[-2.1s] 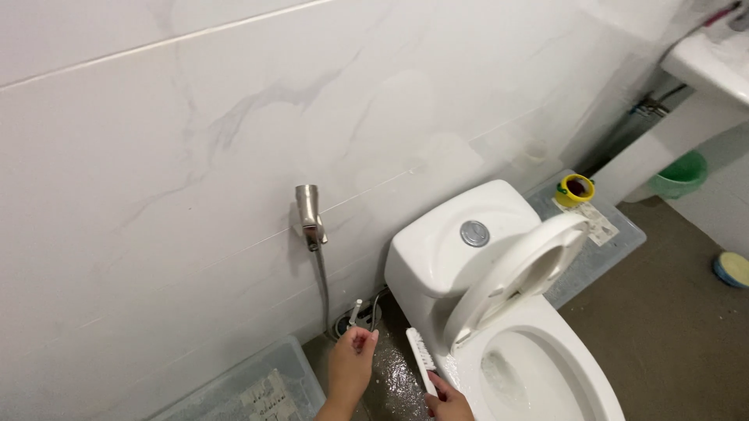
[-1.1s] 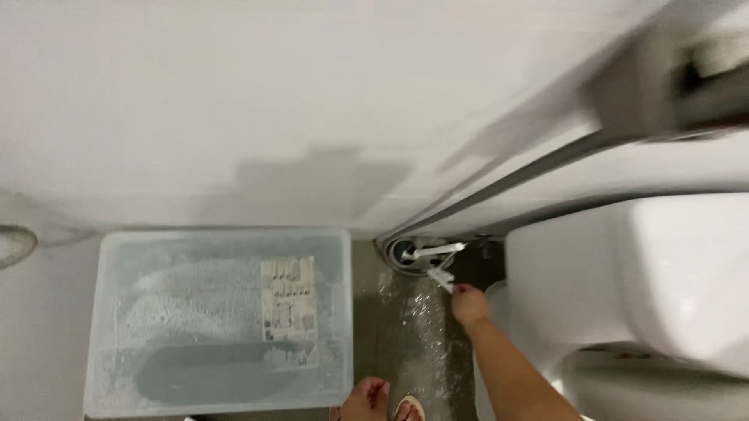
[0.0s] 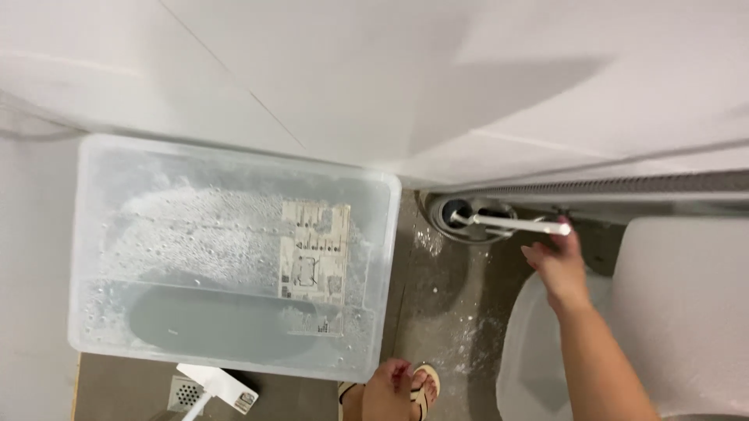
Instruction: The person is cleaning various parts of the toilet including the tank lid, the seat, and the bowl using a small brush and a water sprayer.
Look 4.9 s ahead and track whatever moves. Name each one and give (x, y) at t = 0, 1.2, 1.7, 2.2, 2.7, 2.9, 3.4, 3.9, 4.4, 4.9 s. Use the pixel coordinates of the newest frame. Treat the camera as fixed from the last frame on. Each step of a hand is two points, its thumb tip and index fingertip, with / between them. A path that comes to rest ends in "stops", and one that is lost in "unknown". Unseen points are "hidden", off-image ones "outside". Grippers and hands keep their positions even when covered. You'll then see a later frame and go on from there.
long-handled white toilet brush: (506, 222) (627, 362) outside outside outside outside outside outside outside outside
left hand: (411, 368)/(405, 368) (450, 344)/(442, 340) outside outside outside outside outside outside (451, 369)/(437, 361) (519, 403)/(503, 390)
right hand: (527, 246)/(555, 224) (631, 381)/(611, 365) outside outside outside outside outside outside outside outside

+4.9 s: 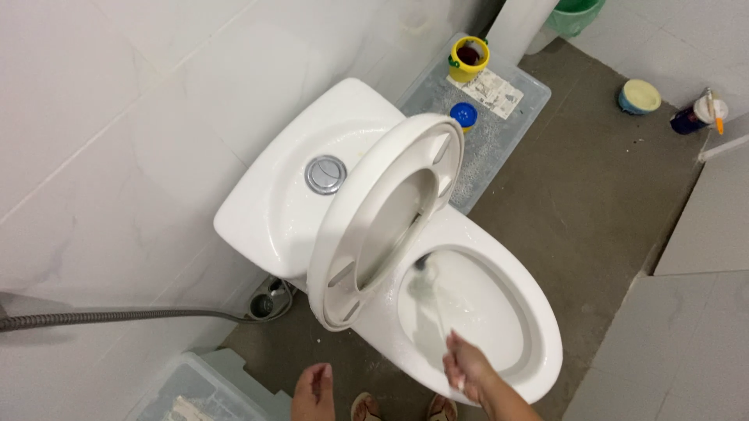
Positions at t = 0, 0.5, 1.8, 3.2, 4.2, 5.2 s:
long-handled white toilet brush: (440, 313) (429, 351) (505, 349) (560, 343) (500, 324) (546, 347)
left hand: (330, 369)/(329, 369) (298, 298)/(288, 274) (355, 172)/(341, 150) (373, 174)/(352, 148) (386, 175)/(363, 146) (384, 175)/(364, 146)
right hand: (455, 338)/(449, 336) (448, 375)/(443, 363) (537, 375)/(527, 366) (612, 376)/(597, 358) (533, 342)/(519, 318) (592, 367)/(582, 345)

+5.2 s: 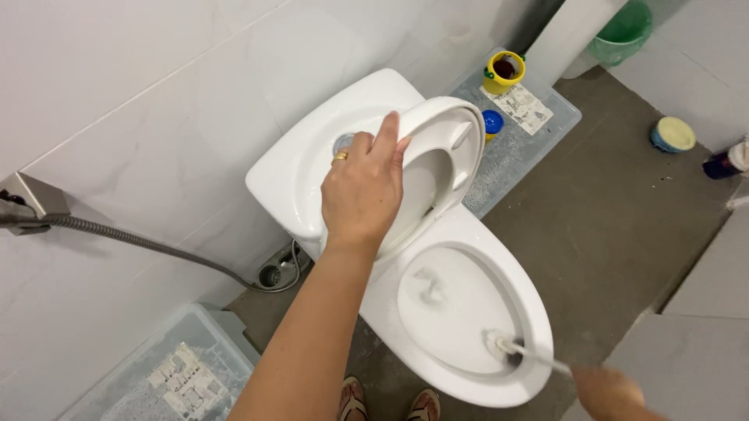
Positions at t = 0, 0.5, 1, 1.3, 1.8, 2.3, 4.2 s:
long-handled white toilet brush: (537, 357) (544, 363) (473, 380) (458, 293) (480, 348) (477, 334) (456, 372)
left hand: (404, 144)/(390, 117) (404, 145)/(392, 115) (401, 147)/(391, 117) (395, 146)/(385, 118) (395, 146)/(385, 119) (400, 147)/(388, 115) (381, 146)/(375, 119)
right hand: (580, 381)/(573, 360) (597, 390)/(583, 372) (498, 408)/(489, 400) (466, 320)/(461, 324) (508, 382)/(502, 367) (510, 350)/(519, 346) (477, 389)/(469, 383)

